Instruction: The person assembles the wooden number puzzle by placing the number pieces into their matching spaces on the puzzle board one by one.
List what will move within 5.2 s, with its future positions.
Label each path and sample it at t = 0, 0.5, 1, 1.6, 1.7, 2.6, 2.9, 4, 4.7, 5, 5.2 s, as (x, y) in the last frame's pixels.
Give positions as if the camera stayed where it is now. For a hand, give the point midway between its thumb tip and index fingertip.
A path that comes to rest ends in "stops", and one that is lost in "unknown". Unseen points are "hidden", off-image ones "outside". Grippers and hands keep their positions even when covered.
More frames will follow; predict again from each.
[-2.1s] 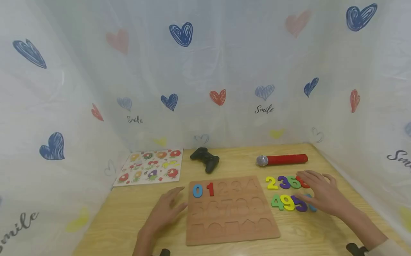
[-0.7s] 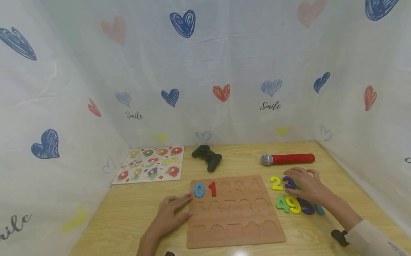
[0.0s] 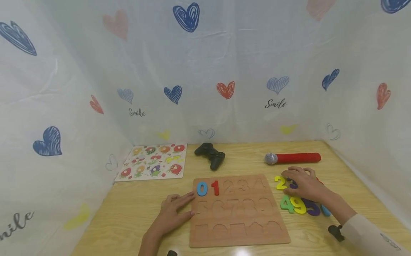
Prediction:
yellow number 2 piece: (281, 183) (280, 182) (281, 182) (280, 182) (279, 182) (271, 182) (269, 182) (261, 183) (255, 185) (253, 185) (252, 186)
right hand: (282, 185) (281, 186) (281, 186) (280, 187) (279, 187) (272, 186) (269, 186) (261, 188) (256, 190) (254, 191) (252, 191)

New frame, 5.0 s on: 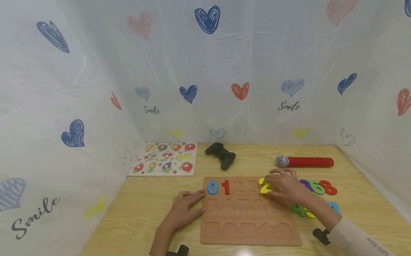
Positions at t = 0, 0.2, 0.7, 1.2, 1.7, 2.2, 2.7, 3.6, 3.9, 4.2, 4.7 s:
yellow number 2 piece: (265, 186) (263, 186) (260, 187) (256, 187) (253, 187) (249, 187) (245, 187) (241, 186) stops
right hand: (265, 191) (263, 191) (260, 191) (256, 191) (252, 191) (248, 192) (244, 192) (241, 192) stops

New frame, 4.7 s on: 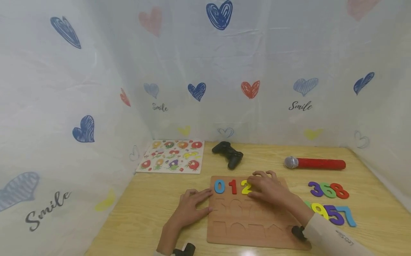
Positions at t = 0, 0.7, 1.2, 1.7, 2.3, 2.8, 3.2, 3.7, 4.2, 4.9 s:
purple number 3 piece: (315, 188) (315, 188) (315, 188) (315, 188) (315, 188) (315, 188) (317, 189) (317, 189) (314, 188) (307, 186)
right hand: (247, 192) (264, 191) (280, 191) (293, 191) (302, 190) (306, 191) (310, 192) (311, 192) (309, 192) (302, 190)

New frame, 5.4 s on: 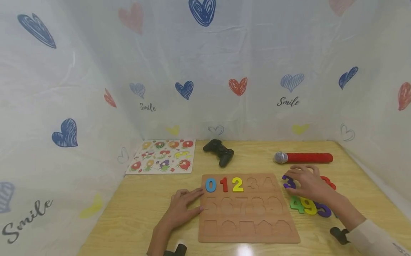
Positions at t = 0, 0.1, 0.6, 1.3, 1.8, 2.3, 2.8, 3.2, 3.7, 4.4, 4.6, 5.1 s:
purple number 3 piece: (289, 182) (288, 182) (282, 183) (274, 182) (271, 183) (267, 182) (263, 183) (260, 183) (257, 183) (253, 183) stops
right hand: (286, 185) (285, 186) (278, 186) (270, 186) (267, 185) (263, 185) (259, 186) (256, 185) (253, 186) stops

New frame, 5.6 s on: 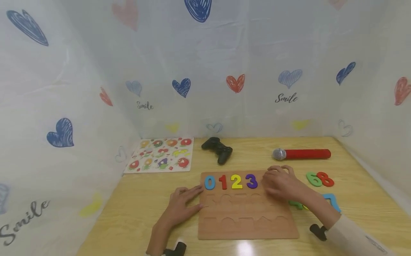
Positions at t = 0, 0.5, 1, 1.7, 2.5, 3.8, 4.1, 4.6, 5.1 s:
green number 4 piece: (296, 205) (296, 205) (296, 205) (296, 200) (292, 195) (278, 185) (276, 184) (272, 182) (270, 180)
right hand: (264, 187) (278, 193) (287, 200) (291, 203) (288, 198) (274, 188) (272, 187) (269, 185) (266, 184)

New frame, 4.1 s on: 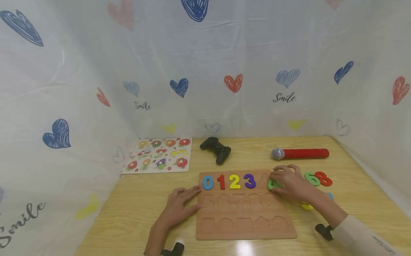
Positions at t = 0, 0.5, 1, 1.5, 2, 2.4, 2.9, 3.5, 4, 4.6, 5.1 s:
green number 4 piece: (274, 183) (271, 182) (268, 180) stops
right hand: (270, 187) (267, 185) (265, 184) (263, 183) (262, 182) (268, 183) (279, 191) (294, 197) (305, 202) (312, 204) (317, 205)

